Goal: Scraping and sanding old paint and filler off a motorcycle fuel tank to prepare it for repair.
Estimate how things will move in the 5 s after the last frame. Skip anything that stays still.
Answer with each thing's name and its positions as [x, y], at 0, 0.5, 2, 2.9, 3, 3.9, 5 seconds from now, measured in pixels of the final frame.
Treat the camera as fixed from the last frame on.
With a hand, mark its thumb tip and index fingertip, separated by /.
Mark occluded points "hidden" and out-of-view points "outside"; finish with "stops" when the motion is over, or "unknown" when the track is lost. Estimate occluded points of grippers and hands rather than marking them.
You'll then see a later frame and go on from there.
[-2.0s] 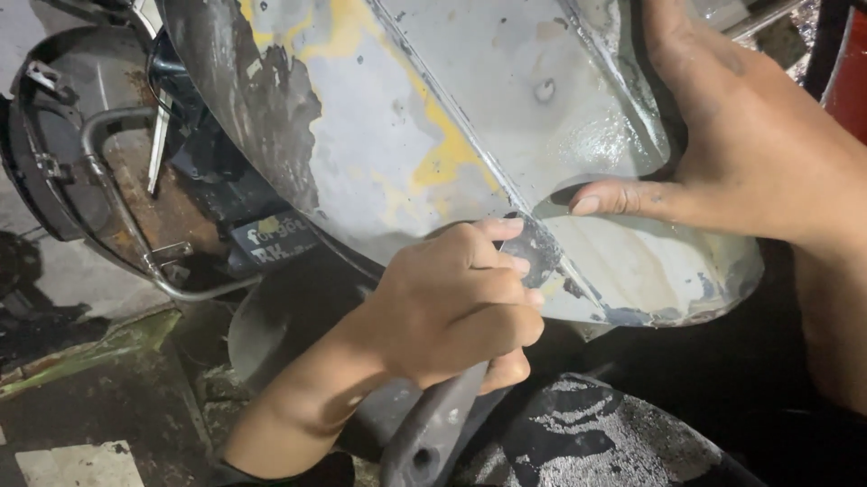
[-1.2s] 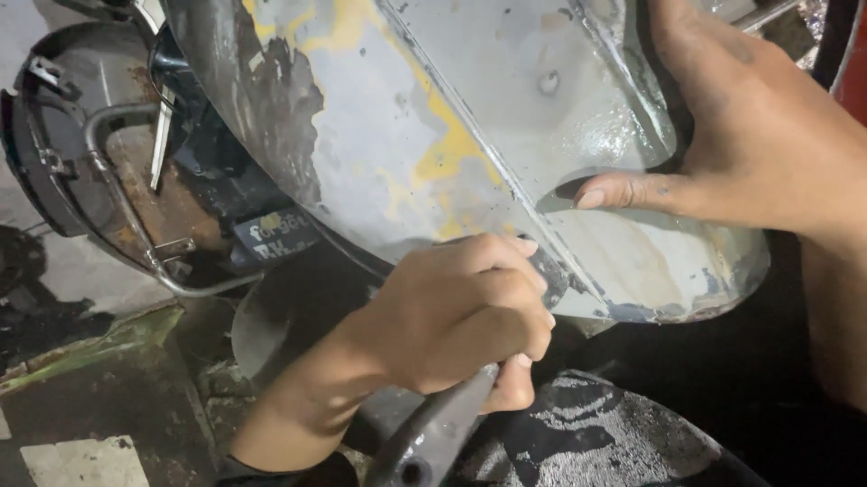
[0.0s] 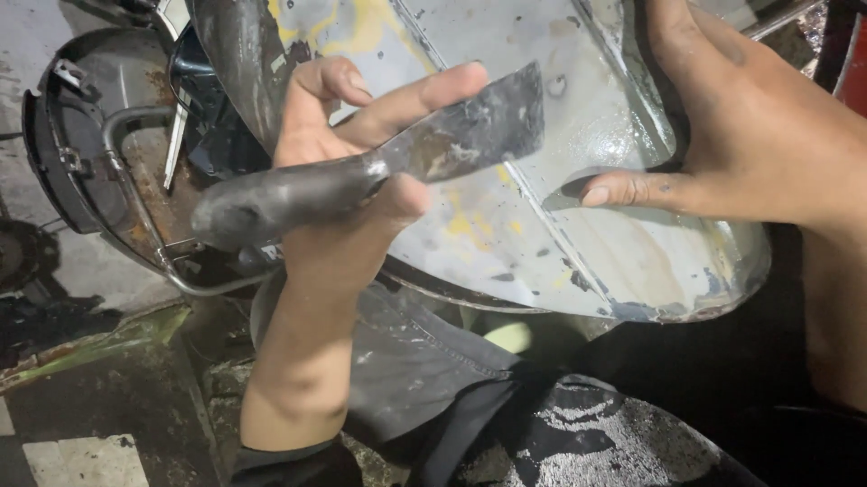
dark-handled metal paint scraper: [373, 169] [391, 86] [457, 51] [458, 53] [457, 48] [468, 64] [507, 110]
left hand: [415, 207]/[363, 111] [472, 107]/[463, 70] [552, 29]/[481, 45] [534, 29]/[498, 53] [535, 26]/[497, 52] [557, 63]/[514, 80] [603, 122]/[550, 116]
right hand: [594, 208]/outside [592, 210]/outside [612, 185]/[624, 16] [625, 129]/[668, 87] [622, 129]/[662, 87] [628, 116]/[653, 84] [628, 115]/outside

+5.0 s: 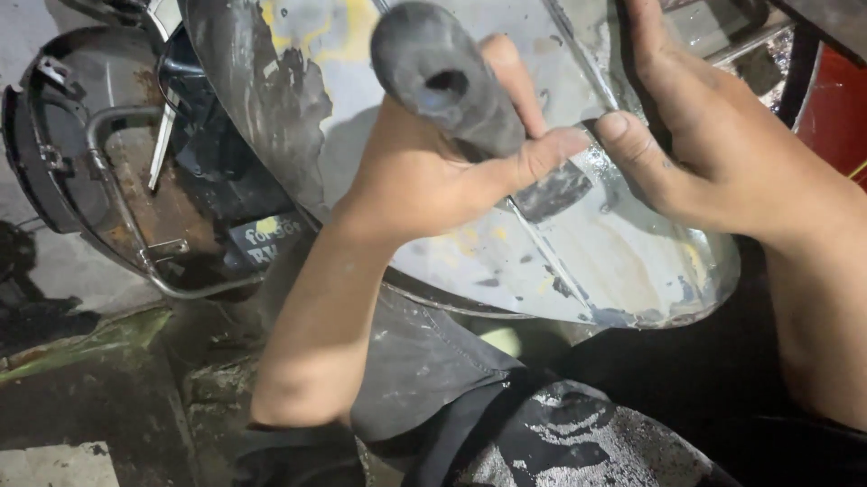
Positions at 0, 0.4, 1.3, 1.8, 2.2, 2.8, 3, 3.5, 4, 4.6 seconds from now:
dark-handled metal paint scraper: [490, 124] [466, 116] [487, 157] [519, 218] [478, 211] [486, 217] [500, 218] [478, 170] [471, 148] [508, 161]
left hand: [580, 139]/[531, 132] [564, 146]/[520, 130] [579, 192]/[541, 177] [607, 253]/[573, 246] [587, 226]/[529, 219] [585, 232]/[546, 228] [580, 241]/[551, 243] [564, 230]/[542, 167] [606, 205]/[531, 162] [623, 181]/[552, 180]
right hand: [605, 131]/outside [603, 127]/outside [603, 125]/outside [606, 127]/outside [606, 123]/outside [601, 124]/outside [604, 126]/outside [605, 121]/outside [600, 121]/outside [600, 123]/[608, 6]

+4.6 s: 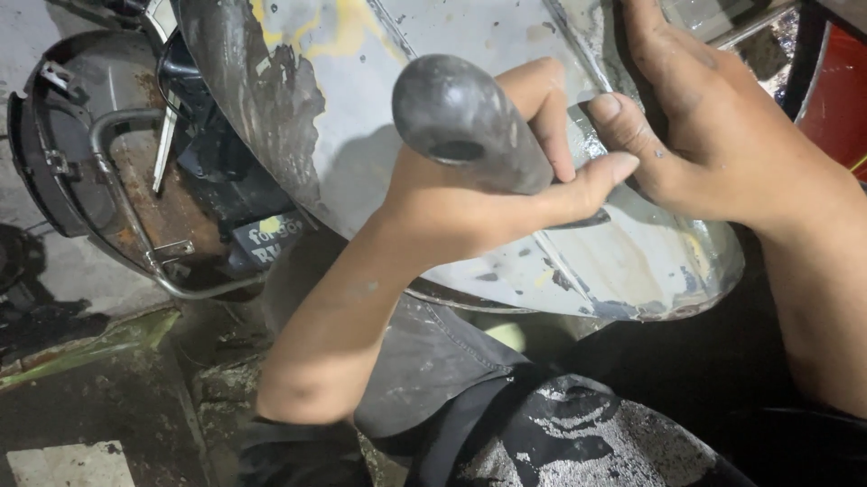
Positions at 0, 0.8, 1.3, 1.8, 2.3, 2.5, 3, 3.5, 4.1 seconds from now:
dark-handled metal paint scraper: [504, 152] [471, 165] [482, 166] [491, 215] [516, 219] [543, 259] [560, 298] [485, 227] [482, 216]
left hand: [622, 169]/[549, 170] [477, 151]/[547, 195] [566, 195]/[543, 201] [578, 228]/[558, 235] [585, 235]/[569, 234] [587, 258]/[590, 272] [553, 269]/[592, 295] [558, 224]/[549, 233] [564, 211]/[543, 227]
right hand: [600, 111]/outside [601, 112]/outside [602, 104]/[602, 6] [602, 109]/outside [604, 109]/outside [602, 106]/[602, 4] [604, 108]/[602, 1] [604, 108]/[600, 13] [602, 102]/[627, 84]

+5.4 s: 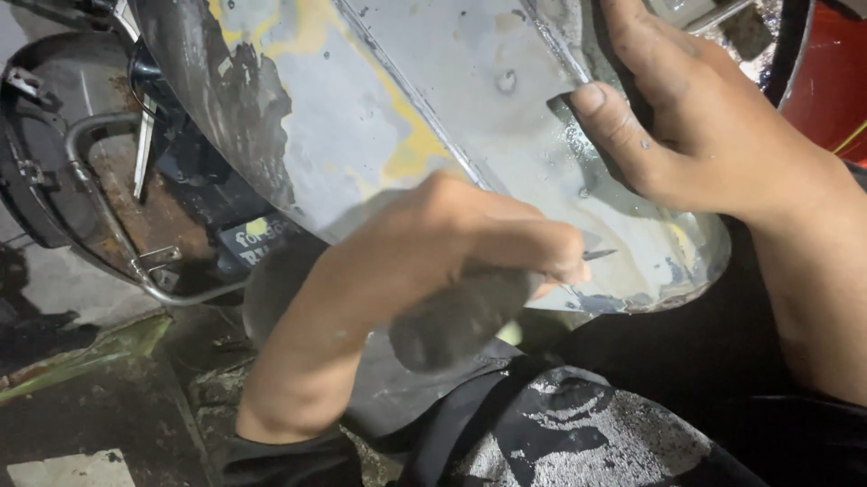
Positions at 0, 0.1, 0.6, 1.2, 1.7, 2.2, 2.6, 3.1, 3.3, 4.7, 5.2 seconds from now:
dark-handled metal paint scraper: [494, 298] [532, 321] [538, 338] [497, 316] [490, 316] [498, 307] [447, 252] [494, 276] [426, 229] [480, 196] [413, 195]
left hand: [582, 255]/[488, 279] [532, 279]/[564, 304] [528, 281]/[569, 308] [575, 271]/[490, 289] [579, 267]/[485, 296] [575, 264]/[499, 286] [521, 246]/[487, 256] [581, 290]/[558, 267] [529, 271]/[517, 225] [609, 178]/[531, 188] [567, 210]/[481, 193]
right hand: [584, 100]/outside [582, 98]/outside [580, 104]/outside [585, 98]/outside [582, 97]/[576, 9] [582, 96]/[577, 17] [589, 101]/[582, 26] [583, 102]/[577, 12] [580, 103]/[582, 43] [581, 103]/[606, 76] [584, 102]/[582, 32]

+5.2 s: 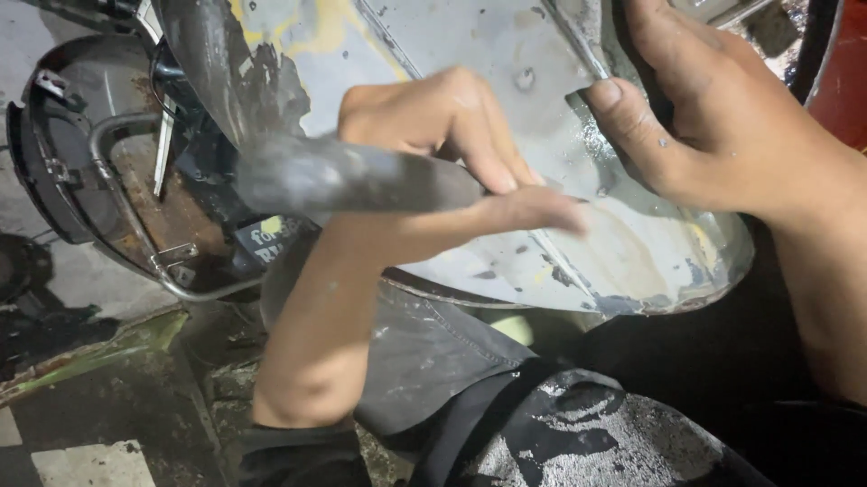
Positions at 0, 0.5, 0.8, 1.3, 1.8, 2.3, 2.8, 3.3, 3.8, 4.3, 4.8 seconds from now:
dark-handled metal paint scraper: [427, 184] [371, 107] [348, 77] [410, 87] [343, 72] [270, 48] [376, 120] [387, 99] [391, 125] [463, 200] [529, 308]
left hand: [582, 200]/[495, 183] [526, 135]/[443, 103] [472, 47]/[400, 70] [530, 82]/[470, 92] [450, 59]/[372, 53] [347, 63]/outside [536, 143]/[455, 127] [528, 141]/[458, 115] [529, 171]/[529, 153] [573, 220]/[576, 214] [611, 281]/[563, 297]
right hand: [600, 94]/[599, 22] [596, 95]/[611, 58] [597, 96]/[591, 6] [600, 94]/[614, 46] [600, 90]/[631, 73] [598, 89]/[622, 60] [597, 92]/[619, 66] [599, 88]/[626, 68] [598, 88]/[642, 83] [600, 91]/[623, 67] [600, 90]/[633, 78]

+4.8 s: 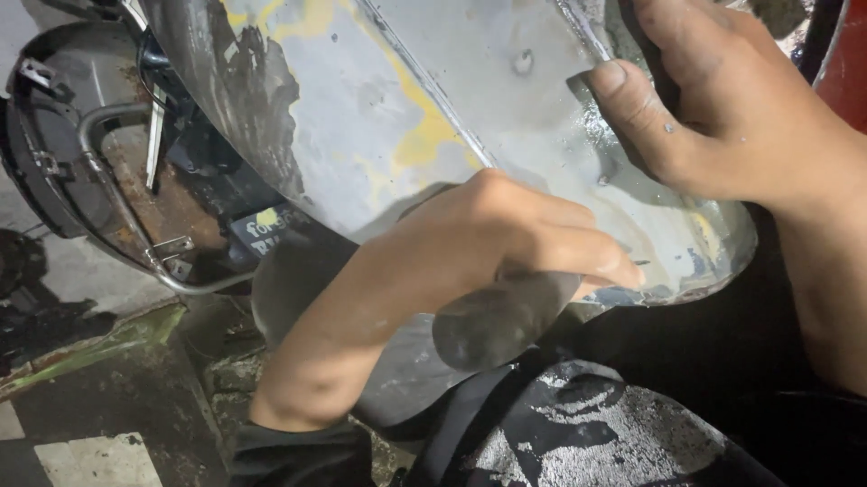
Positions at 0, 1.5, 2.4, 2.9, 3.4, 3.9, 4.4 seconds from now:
dark-handled metal paint scraper: [531, 303] [539, 331] [535, 325] [565, 363] [587, 327] [611, 337] [610, 354]
left hand: [616, 275]/[566, 292] [576, 296]/[628, 298] [599, 296]/[633, 295] [599, 313]/[644, 328] [625, 300]/[591, 293] [644, 306]/[636, 293] [636, 292]/[645, 301]
right hand: [604, 75]/[638, 63] [605, 87]/outside [603, 75]/[621, 28] [605, 77]/[613, 15] [607, 78]/[611, 36] [606, 78]/[626, 66] [605, 78]/[619, 49]

